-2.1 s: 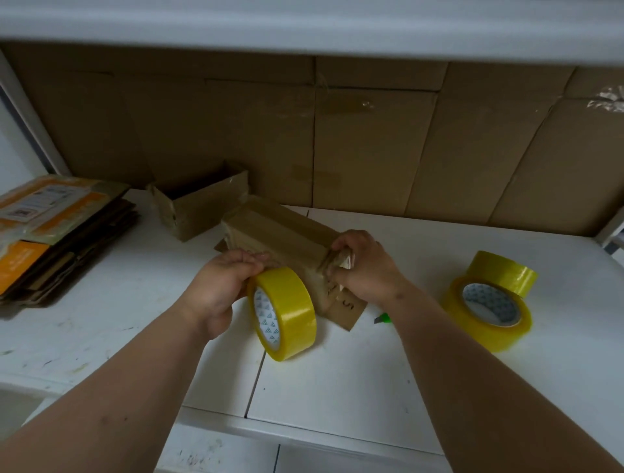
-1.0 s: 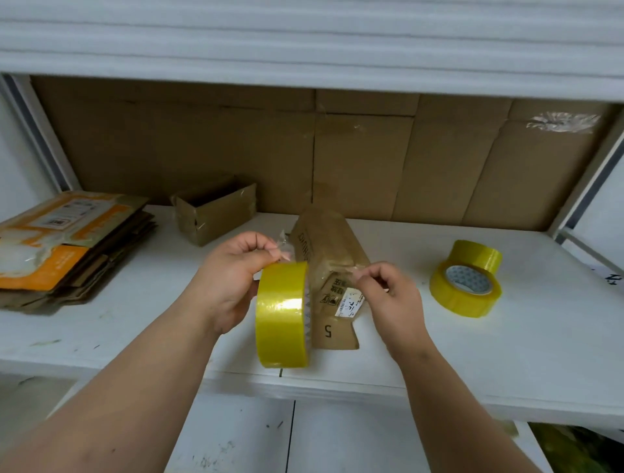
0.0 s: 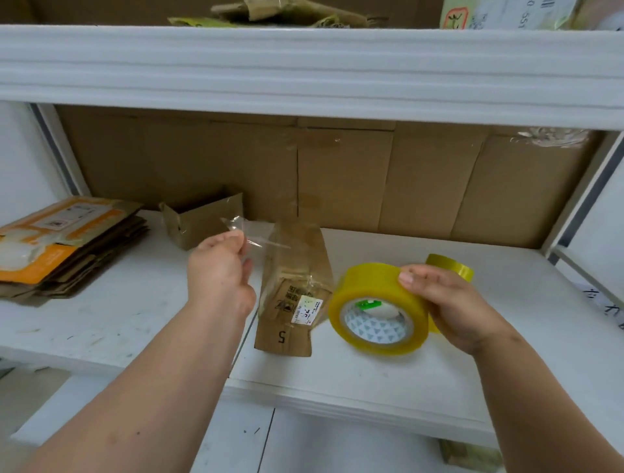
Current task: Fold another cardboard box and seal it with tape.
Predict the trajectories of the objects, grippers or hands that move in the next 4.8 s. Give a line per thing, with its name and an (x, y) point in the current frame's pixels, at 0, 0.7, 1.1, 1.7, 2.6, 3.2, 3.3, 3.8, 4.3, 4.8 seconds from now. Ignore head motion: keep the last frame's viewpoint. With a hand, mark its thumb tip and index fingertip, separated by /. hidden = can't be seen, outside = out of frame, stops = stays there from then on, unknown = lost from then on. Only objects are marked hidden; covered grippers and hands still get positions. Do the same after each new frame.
yellow tape roll: (378, 309) (392, 296) (367, 303) (346, 302) (310, 312) (297, 315) (297, 315) (301, 322) (297, 328) (306, 337)
long brown cardboard box with white label: (294, 281) (294, 281) (294, 281) (294, 281) (293, 265) (295, 259) (297, 258) (295, 256) (298, 252) (299, 252)
green utility knife: (369, 305) (369, 305) (369, 305) (369, 305) (369, 305) (369, 305) (369, 305) (369, 305) (369, 305) (342, 281)
left hand: (240, 234)/(240, 229) (265, 271)/(262, 269) (249, 284)/(249, 295) (248, 279)/(252, 283) (264, 262)/(241, 247) (276, 270)/(267, 250) (273, 269)/(265, 253) (265, 256)/(261, 251) (277, 287)/(261, 251) (282, 299)/(266, 259)
right hand: (397, 280)/(387, 292) (375, 263)/(377, 271) (345, 272)/(351, 282) (322, 276)/(328, 283) (305, 298)/(302, 295) (312, 315)/(299, 317) (307, 316)/(296, 316) (309, 304)/(299, 311) (328, 298)/(318, 300) (343, 287)/(346, 285)

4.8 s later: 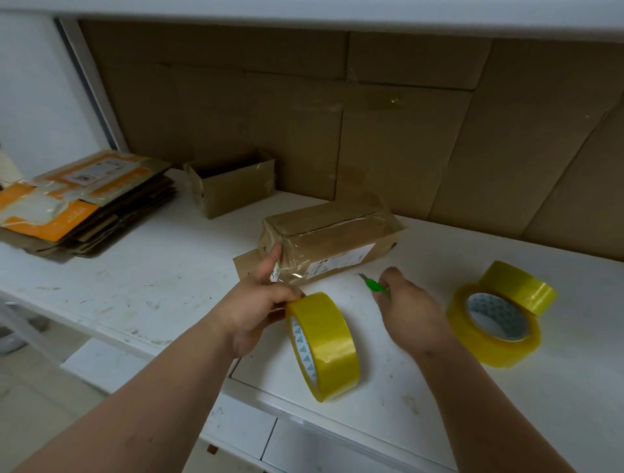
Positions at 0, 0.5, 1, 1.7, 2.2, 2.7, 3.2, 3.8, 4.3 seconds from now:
yellow tape roll: (323, 346) (320, 339) (316, 334) (314, 331) (314, 331) (316, 333) (316, 331) (328, 347) (326, 341)
green utility knife: (375, 285) (317, 269) (311, 265) (329, 280) (353, 300) stops
left hand: (299, 297)/(287, 245) (293, 290)/(281, 241) (292, 289)/(277, 237) (289, 284)/(275, 234) (286, 289)/(275, 235) (283, 297)/(274, 240) (283, 294)/(271, 234) (300, 296)/(269, 245) (291, 296)/(275, 245)
right hand: (376, 290)/(380, 287) (320, 269)/(303, 264) (313, 261)/(299, 259) (341, 276)/(325, 273) (303, 248)/(306, 223) (281, 263)/(286, 226) (296, 252)/(290, 220) (293, 248)/(291, 229) (298, 248)/(292, 230)

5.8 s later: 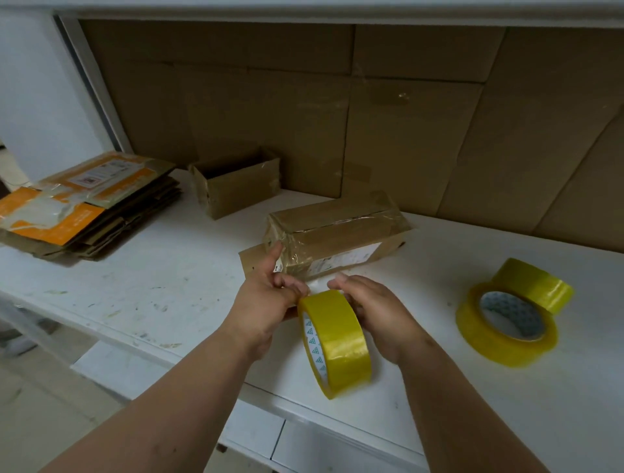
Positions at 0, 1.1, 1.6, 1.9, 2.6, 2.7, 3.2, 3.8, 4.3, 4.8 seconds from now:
yellow tape roll: (334, 342) (444, 364) (449, 364) (457, 369) (462, 375) (460, 373) (437, 366) stops
left hand: (300, 290)/(280, 242) (396, 287)/(391, 266) (398, 322)/(399, 322) (377, 339)/(382, 341) (343, 340)/(357, 347) (335, 338)/(350, 345) (295, 271)/(291, 297) (303, 247)/(288, 215) (290, 221)/(281, 208) (273, 246)/(270, 226)
right hand: (331, 276)/(322, 288) (425, 297)/(420, 298) (419, 331)/(416, 309) (394, 357)/(397, 329) (394, 344)/(387, 333) (395, 343)/(385, 327) (421, 285)/(417, 289) (402, 248)/(428, 208) (388, 221)/(384, 226) (384, 241)/(375, 222)

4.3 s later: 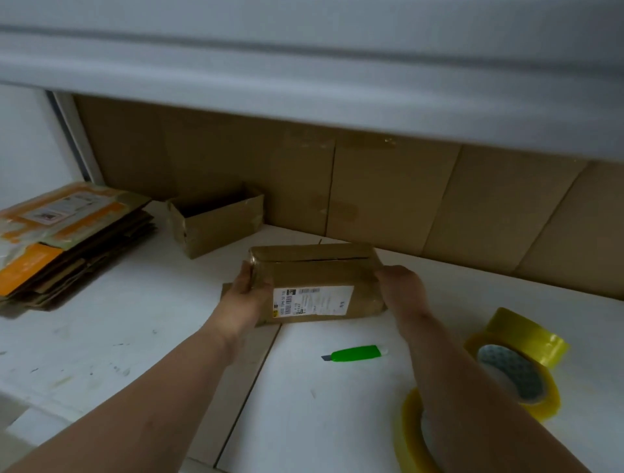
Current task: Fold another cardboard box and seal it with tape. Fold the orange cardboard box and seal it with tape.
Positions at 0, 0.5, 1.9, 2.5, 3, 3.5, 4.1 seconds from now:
long brown cardboard box with white label: (315, 284) (312, 287) (296, 258) (243, 228) (245, 221) stops
orange cardboard box: (54, 229) (54, 229) (54, 229) (54, 229) (54, 229) (62, 236) (44, 211)
left hand: (276, 270)/(266, 255) (257, 295)/(253, 271) (245, 257)/(254, 254) (197, 254)/(195, 233) (152, 247)/(159, 235) outside outside
right hand: (379, 268)/(374, 272) (376, 291)/(365, 268) (307, 318)/(327, 295) (240, 262)/(257, 248) (231, 255)/(254, 241) (55, 239)/(59, 266) outside/(6, 187)

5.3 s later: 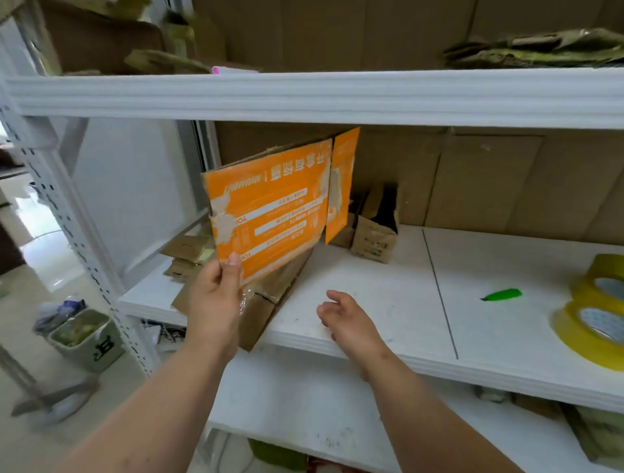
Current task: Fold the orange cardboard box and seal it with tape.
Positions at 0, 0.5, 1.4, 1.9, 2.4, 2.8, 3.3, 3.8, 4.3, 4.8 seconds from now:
orange cardboard box: (281, 207) (401, 270) (460, 279) (488, 281) (473, 287) (470, 287) (490, 296) (493, 295) (498, 296) (502, 296)
left hand: (233, 251)/(247, 267) (317, 285)/(326, 293) (427, 261)/(406, 240) (458, 237)/(460, 222) (431, 252)/(419, 244) (437, 257)/(420, 206) (457, 256)/(449, 242) (480, 260)/(469, 241) (475, 255)/(465, 237) (490, 263)/(473, 250)
right hand: (319, 305)/(325, 292) (495, 285)/(516, 277) (552, 261)/(552, 239) (599, 242)/(534, 259) (551, 267)/(556, 255) (537, 271)/(558, 224) (558, 266)/(548, 252) (554, 266)/(542, 251) (608, 305)/(607, 302) (616, 323)/(612, 309)

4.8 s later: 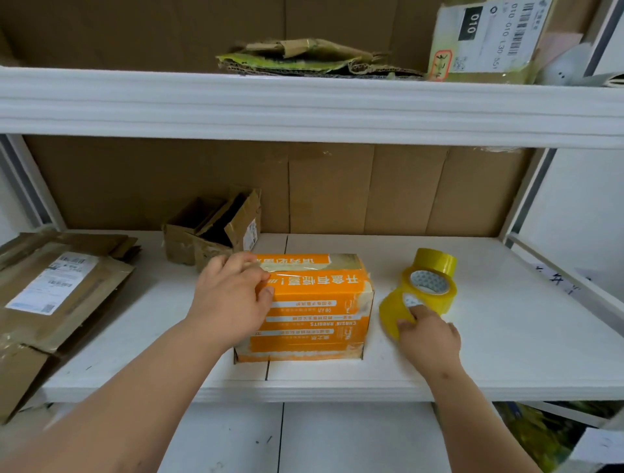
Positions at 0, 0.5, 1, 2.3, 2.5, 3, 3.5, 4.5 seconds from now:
yellow tape roll: (408, 314) (344, 232) (212, 242) (250, 246) (282, 234) (337, 241) (366, 270) (368, 225)
orange cardboard box: (304, 307) (301, 308) (286, 316) (304, 309) stops
left hand: (273, 279)/(269, 264) (267, 272)/(270, 258) (258, 278)/(254, 238) (230, 257)/(232, 266) (224, 251)/(231, 258) (226, 256)/(228, 258) (228, 262)/(227, 257) (218, 257)/(226, 260)
right hand: (405, 318)/(408, 304) (374, 258)/(373, 241) (298, 272)/(289, 254) (286, 267)/(292, 254) (293, 248)/(312, 243) (333, 248)/(345, 252) (371, 265)/(368, 271) (381, 226)/(381, 234)

